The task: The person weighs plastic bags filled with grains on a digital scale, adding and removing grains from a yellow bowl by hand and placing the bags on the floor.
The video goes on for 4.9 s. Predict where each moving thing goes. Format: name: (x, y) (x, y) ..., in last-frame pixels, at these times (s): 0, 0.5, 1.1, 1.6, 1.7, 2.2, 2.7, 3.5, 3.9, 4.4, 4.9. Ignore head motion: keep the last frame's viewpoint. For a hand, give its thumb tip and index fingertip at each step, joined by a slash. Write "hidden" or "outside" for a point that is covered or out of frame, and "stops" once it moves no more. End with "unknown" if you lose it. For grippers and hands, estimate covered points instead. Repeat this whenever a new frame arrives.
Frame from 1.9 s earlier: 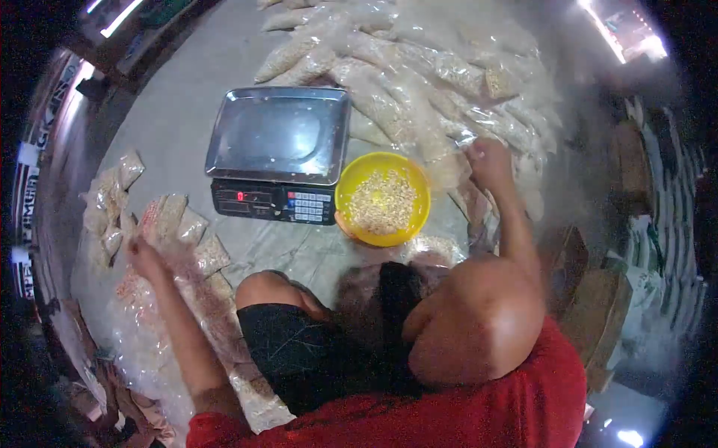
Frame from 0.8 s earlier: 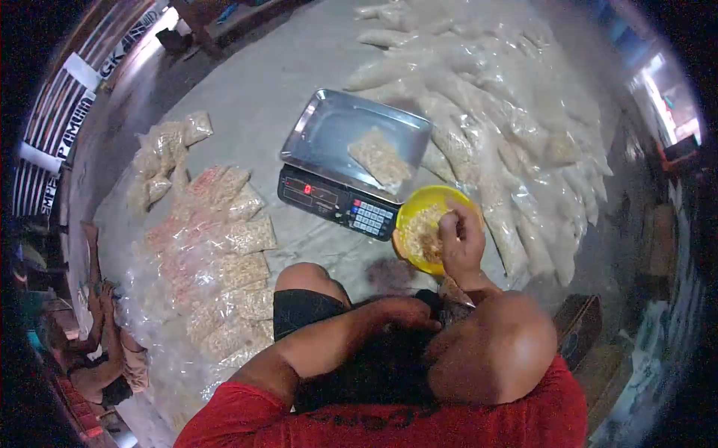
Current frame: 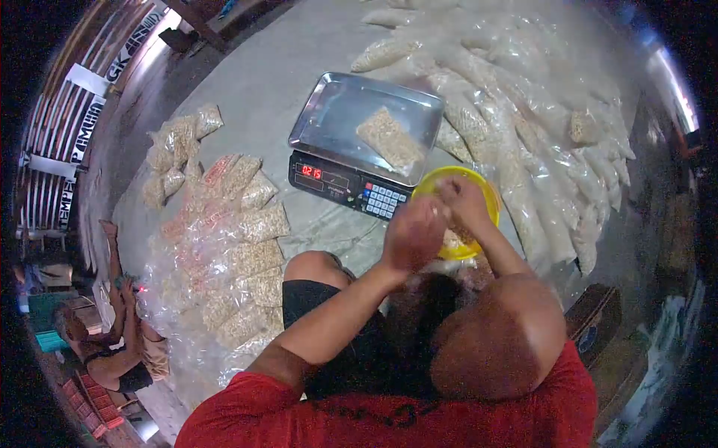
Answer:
clear plastic bag of grains: (392, 139) (391, 138) (389, 135) (387, 136) (384, 132) (386, 131) (387, 134) (386, 144) (377, 137) (280, 204) (253, 251)
left hand: (447, 227)/(440, 214) (425, 170)/(419, 162) (414, 176)/(411, 172) (415, 174)/(414, 172) (409, 169)/(409, 163) (393, 161)/(398, 145) (407, 167)/(411, 153) (441, 208)/(446, 197) (412, 175)/(420, 156) (251, 181)/(248, 164) (236, 262)/(232, 257)
right hand: (438, 188)/(442, 186) (425, 163)/(426, 166) (421, 195)/(419, 172) (416, 188)/(417, 180) (414, 180)/(416, 173) (411, 172)/(416, 167) (442, 202)/(453, 206) (470, 223)/(473, 220) (448, 236)/(452, 229) (463, 245)/(462, 231) (530, 203)/(542, 203)

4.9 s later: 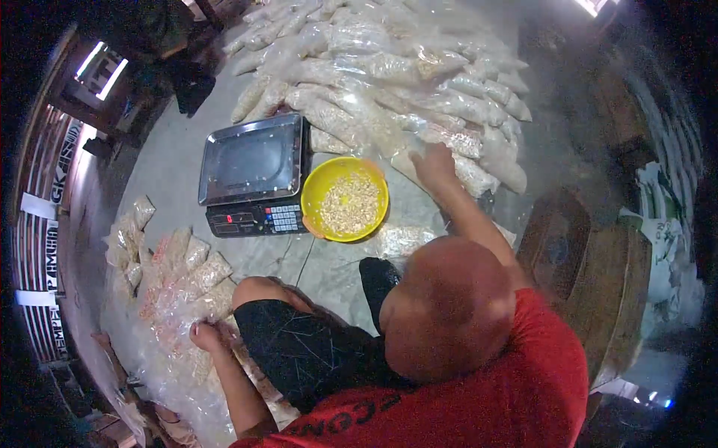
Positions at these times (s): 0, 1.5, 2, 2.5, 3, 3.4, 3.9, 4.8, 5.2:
clear plastic bag of grains: (402, 159) (271, 153) (261, 173) (261, 173) (261, 173) (258, 172) (228, 210) hidden hidden
clear plastic bag of grains: hidden hidden hidden hidden hidden (441, 271) (415, 281) (273, 172) (273, 172)
left hand: (201, 318)/(198, 316) (381, 292)/(366, 299) (383, 289)/(372, 295) (363, 262)/(358, 263) (296, 195)/(282, 173) (288, 191)/(282, 168) (197, 212)/(193, 198) (190, 230)/(180, 244) (278, 194)/(255, 182)
right hand: (412, 156)/(428, 150) (285, 113)/(289, 116) (313, 172)/(320, 149) (334, 200)/(329, 189) (329, 196)/(332, 188) (405, 243)/(408, 234) (423, 268)/(411, 265) (307, 188)/(305, 176) (334, 211)/(327, 197)

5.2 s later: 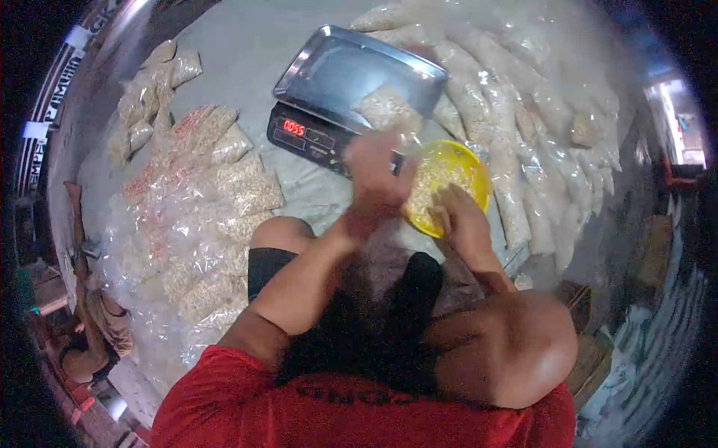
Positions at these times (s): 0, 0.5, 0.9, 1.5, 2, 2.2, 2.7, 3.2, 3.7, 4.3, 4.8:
clear plastic bag of grains: (389, 113) (391, 117) (392, 113) (393, 115) (393, 113) (394, 113) (394, 119) (394, 119) (394, 119) (395, 119) (348, 109)
left hand: (412, 158)/(396, 127) (431, 167)/(430, 157) (423, 152)/(424, 146) (427, 155)/(428, 152) (409, 146)/(410, 141) (408, 144)/(409, 138) (423, 177)/(418, 165) (445, 264)/(444, 243) (433, 256)/(423, 236) (443, 197)/(450, 178) (315, 102)/(316, 87)
right hand: (445, 207)/(447, 188) (442, 170)/(442, 162) (429, 201)/(430, 193) (445, 156)/(433, 147) (429, 134)/(421, 134) (443, 144)/(434, 146) (489, 245)/(496, 241) (529, 269)/(539, 263) (548, 228)/(551, 225) (440, 207)/(439, 190) (527, 243)/(547, 231)

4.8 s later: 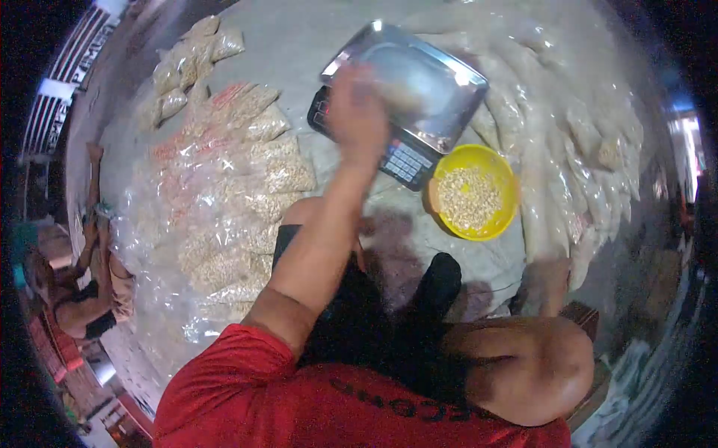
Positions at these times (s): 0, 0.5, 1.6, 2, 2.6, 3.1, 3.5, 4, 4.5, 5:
clear plastic bag of grains: (395, 101) (269, 128) (256, 135) hidden hidden hidden hidden hidden hidden hidden
clear plastic bag of grains: hidden hidden (436, 98) (439, 99) (437, 96) (435, 96) (436, 94) (431, 89) (438, 96) (448, 113)
left hand: (371, 87)/(373, 73) (238, 127)/(227, 128) (313, 179)/(288, 143) (406, 229)/(379, 222) (475, 154)/(471, 136) (471, 142)/(465, 136) (469, 141)/(466, 138) (452, 123)/(449, 122) (453, 124)/(448, 110) (457, 156)/(457, 138)
right hand: (544, 259)/(565, 248) (561, 253)/(565, 249) (481, 145)/(486, 131) (468, 210)/(468, 194) (460, 201)/(459, 195) (464, 198)/(461, 191) (484, 142)/(471, 136) (479, 97)/(464, 97) (503, 140)/(494, 139) (527, 275)/(534, 273)

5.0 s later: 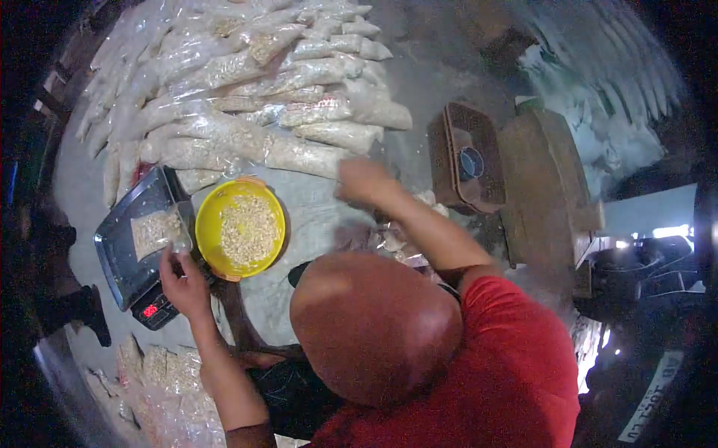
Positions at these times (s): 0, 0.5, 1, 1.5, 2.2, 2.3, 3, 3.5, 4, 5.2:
clear plastic bag of grains: (158, 232) (147, 236) (147, 236) (138, 240) (136, 361) (139, 358) (127, 349) (127, 349) hidden hidden
clear plastic bag of grains: hidden hidden hidden (260, 175) (146, 247) (144, 248) (145, 247) (140, 250) (161, 341) hidden
left hand: (182, 252)/(171, 243) (201, 244)/(193, 239) (205, 248)/(199, 242) (163, 243)/(157, 232) (118, 384)/(118, 383) (128, 386)/(129, 384) (191, 252)/(176, 259) (182, 254)/(170, 252) (122, 346)/(115, 346) (141, 330)/(146, 333)
right hand: (341, 198)/(348, 186) (392, 200)/(400, 191) (293, 131)/(294, 128) (274, 128)/(279, 127) (181, 226)/(179, 226) (195, 226)/(193, 223) (244, 245)/(231, 227) (232, 245)/(225, 238) (251, 251)/(238, 242) (125, 219)/(139, 220)

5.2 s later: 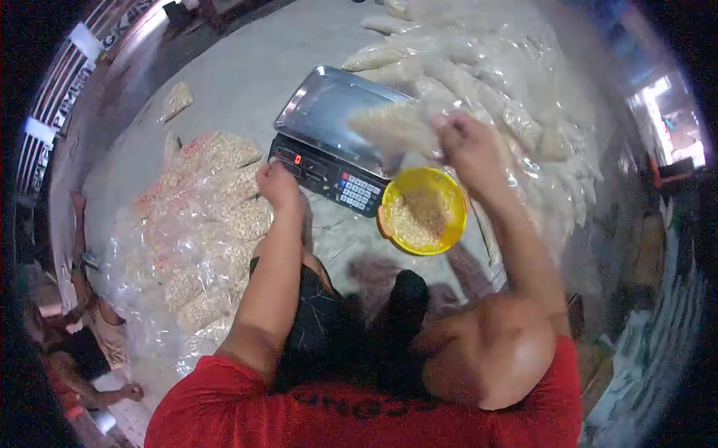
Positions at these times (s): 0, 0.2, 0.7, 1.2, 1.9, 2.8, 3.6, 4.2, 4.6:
clear plastic bag of grains: (393, 128) (371, 127) (380, 131) (380, 131) (381, 133) (378, 139) (371, 135) stops
left hand: (275, 160)/(271, 164) (274, 156)/(273, 160) (285, 152)/(285, 155) (407, 178)/(404, 154) (398, 175)/(400, 163) (370, 157)/(385, 138) (254, 133)/(247, 124) (306, 229)/(295, 212) (319, 231)/(304, 217)
right hand: (437, 126)/(435, 138) (396, 138)/(391, 143) (417, 214)/(416, 199) (410, 204)/(410, 198) (399, 184)/(397, 166) (395, 182)/(401, 180) (427, 223)/(434, 208) (501, 321)/(514, 307) (499, 319)/(501, 315)

